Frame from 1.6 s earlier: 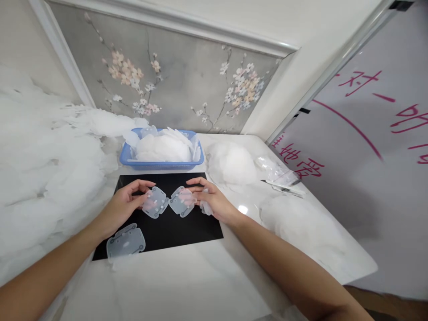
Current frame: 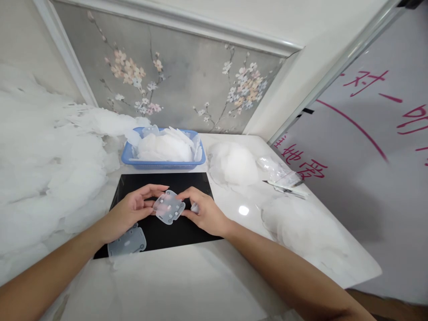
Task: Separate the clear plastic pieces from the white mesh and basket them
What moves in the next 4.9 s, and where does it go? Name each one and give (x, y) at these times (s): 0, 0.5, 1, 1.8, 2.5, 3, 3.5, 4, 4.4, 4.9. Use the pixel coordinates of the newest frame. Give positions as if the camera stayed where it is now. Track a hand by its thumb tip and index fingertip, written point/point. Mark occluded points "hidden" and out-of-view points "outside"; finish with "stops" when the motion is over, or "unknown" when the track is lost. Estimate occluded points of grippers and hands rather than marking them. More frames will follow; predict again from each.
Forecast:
stack of clear plastic pieces: (195, 208) (230, 176) (215, 191) (195, 213) (211, 215) (209, 214) (205, 207) (202, 221) (209, 214) (209, 214)
clear plastic piece: (127, 243) (126, 243) (159, 209) (166, 210) (182, 203) (182, 202) (200, 200) (179, 204) (183, 195) (184, 194)
handful of clear plastic pieces: hidden hidden hidden hidden hidden (113, 185) (151, 206) (135, 221) (138, 220) (136, 230)
left hand: (161, 206)/(169, 189) (125, 233)/(136, 218) (161, 206)/(162, 203) (150, 224)/(172, 192) (101, 175)/(88, 182) (111, 184)/(113, 182) (157, 209)/(170, 205) (166, 201)/(170, 197) (158, 216)/(169, 196) unknown
right hand: (180, 211)/(174, 201) (226, 171)/(218, 171) (209, 183)/(203, 178) (182, 214)/(174, 207) (189, 197)/(189, 194) (189, 194)/(189, 193) (194, 183)/(203, 193) (180, 205)/(182, 206) (189, 197)/(183, 195) (191, 195)/(185, 194)

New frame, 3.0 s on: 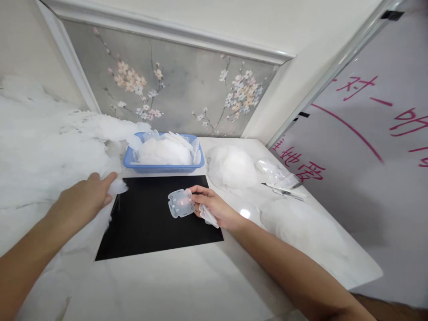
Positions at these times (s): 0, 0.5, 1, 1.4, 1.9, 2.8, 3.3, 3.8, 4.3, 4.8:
stack of clear plastic pieces: (208, 215) (204, 209) (202, 222) (208, 216) (208, 215) (203, 221) (192, 220) (211, 215) (206, 211) (194, 214)
clear plastic piece: (181, 203) (199, 201) (179, 205) (183, 196) (183, 195) (189, 202) hidden hidden hidden hidden
handful of clear plastic pieces: (116, 187) (152, 207) (137, 220) (139, 221) (137, 229) stops
clear plastic piece: hidden hidden hidden (158, 203) (158, 202) (160, 201) (166, 206) (182, 192) (197, 208) hidden
clear plastic piece: hidden hidden hidden hidden hidden hidden hidden (155, 200) (158, 204) (167, 207)
left hand: (114, 187)/(116, 185) (158, 211)/(170, 207) (167, 202)/(170, 199) (159, 218)/(169, 199) unknown
right hand: (189, 196)/(189, 195) (193, 185)/(203, 195) (180, 207)/(182, 208) (189, 199)/(183, 197) (190, 197)/(185, 196) (191, 205)/(192, 197) (176, 219)/(171, 212) (193, 191)/(192, 193) (193, 189)/(202, 198) (183, 213)/(176, 208)

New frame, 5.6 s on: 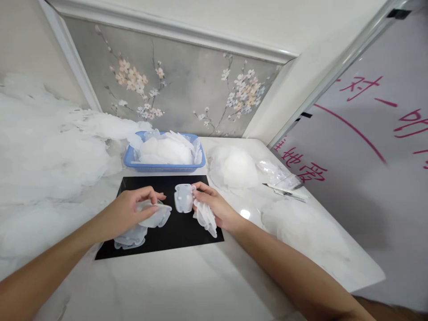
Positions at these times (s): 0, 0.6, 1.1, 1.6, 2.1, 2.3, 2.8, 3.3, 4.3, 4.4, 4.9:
stack of clear plastic pieces: (205, 217) (200, 217) (202, 222) (200, 219) (198, 217) (199, 218) (198, 222) (212, 215) (211, 216) (210, 212) (196, 219)
clear plastic piece: (156, 214) (166, 206) (168, 208) hidden hidden hidden hidden hidden hidden hidden hidden
clear plastic piece: hidden hidden hidden (152, 213) (161, 201) (166, 203) (173, 202) (186, 194) (185, 200) (196, 198) hidden
clear plastic piece: hidden hidden hidden hidden hidden hidden hidden (151, 201) (156, 196) (158, 198) (167, 209)
left hand: (162, 205)/(153, 209) (152, 179)/(169, 191) (153, 181)/(170, 191) (152, 210)/(153, 206) (159, 189)/(164, 186) (150, 177)/(170, 186) (158, 190)/(169, 187) (154, 200)/(161, 189) (147, 179)/(159, 180) (147, 178)/(161, 181) (152, 182)/(174, 191)
right hand: (193, 190)/(193, 192) (189, 209)/(182, 196) (186, 207)/(180, 208) (229, 168)/(234, 159) (187, 209)/(179, 186) (183, 212)/(180, 188) (185, 206)/(184, 207) (195, 193)/(193, 188) (195, 194)/(193, 189) (197, 188)/(196, 190) (183, 216)/(174, 199)

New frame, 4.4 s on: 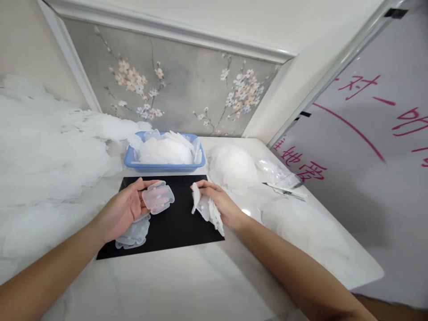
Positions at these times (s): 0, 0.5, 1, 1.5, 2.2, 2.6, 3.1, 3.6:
stack of clear plastic pieces: (209, 211) (196, 219) (207, 221) (211, 219) (206, 222) (202, 227) (198, 225) (209, 222)
clear plastic piece: (158, 198) (167, 209) (180, 206) (185, 206) hidden hidden hidden hidden
clear plastic piece: hidden hidden hidden (140, 208) (147, 196) (164, 211) (165, 212) (182, 203)
left hand: (146, 178)/(161, 181) (152, 182)/(173, 190) (159, 201)/(164, 194) (147, 198)/(154, 197) (151, 190)/(136, 197) (160, 186)/(163, 194) (156, 182)/(167, 193) (142, 200)/(146, 197)
right hand: (197, 188)/(195, 190) (183, 216)/(174, 198) (187, 199)/(184, 207) (191, 193)/(197, 204) (190, 201)/(203, 201) (185, 212)/(183, 194) (180, 221)/(171, 204) (191, 194)/(193, 205)

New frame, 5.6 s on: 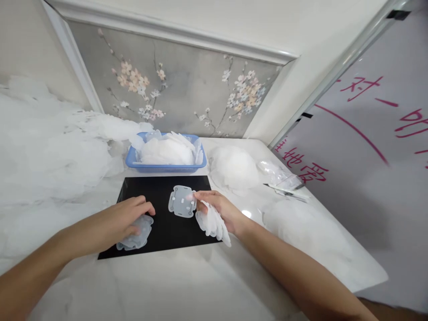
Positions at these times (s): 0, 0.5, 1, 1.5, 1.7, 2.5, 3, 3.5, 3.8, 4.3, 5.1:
stack of clear plastic pieces: (213, 223) (214, 223) (207, 220) (192, 227) (207, 223) (204, 215) (191, 223) (206, 231) (208, 234) (205, 236) (172, 147)
clear plastic piece: (182, 202) (183, 203) (199, 217) hidden hidden hidden hidden hidden hidden hidden hidden
clear plastic piece: (139, 229) (142, 227) (160, 205) (168, 208) (181, 204) (196, 211) hidden hidden hidden hidden hidden
clear plastic piece: hidden (129, 243) (129, 243) (129, 243) (129, 243) (158, 210) (164, 210) (171, 206) (169, 206) (170, 207) (139, 135)
left hand: (135, 227)/(149, 219) (153, 212)/(144, 214) (155, 181)/(161, 189) (149, 178)/(168, 186) (155, 217)/(163, 203) (158, 189)/(156, 193) (148, 179)/(167, 185) (167, 221)/(180, 193) (153, 227)/(177, 190) (154, 227)/(177, 191) (135, 129)/(138, 140)
right hand: (195, 193)/(194, 203) (195, 193)/(203, 207) (191, 198)/(207, 208) (177, 220)/(173, 207) (188, 199)/(184, 206) (193, 192)/(204, 204) (182, 215)/(174, 202) (186, 209)/(184, 213) (187, 215)/(179, 211) (188, 216)/(182, 214) (158, 134)/(177, 145)

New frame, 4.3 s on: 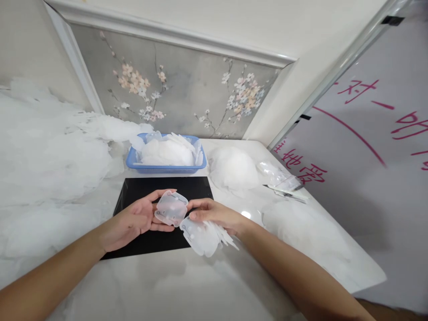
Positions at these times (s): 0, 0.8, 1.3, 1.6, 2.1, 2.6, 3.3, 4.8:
blue plastic basket: (167, 159) (167, 159) (167, 159) (167, 159) (163, 157) (263, 165) outside hidden
stack of clear plastic pieces: (206, 236) (172, 148) hidden hidden hidden hidden hidden hidden
clear plastic piece: (171, 208) (141, 137) hidden hidden hidden hidden hidden hidden
left hand: (155, 228)/(177, 192) (137, 131)/(139, 141) (164, 143)/(160, 133) (164, 144)/(157, 130) (149, 126)/(149, 120) (202, 100)/(220, 113) outside outside
right hand: (189, 217)/(183, 215) (159, 135)/(177, 146) (173, 121)/(167, 110) (195, 145)/(195, 144) (188, 151)/(192, 149) (405, 207)/(406, 211) unknown

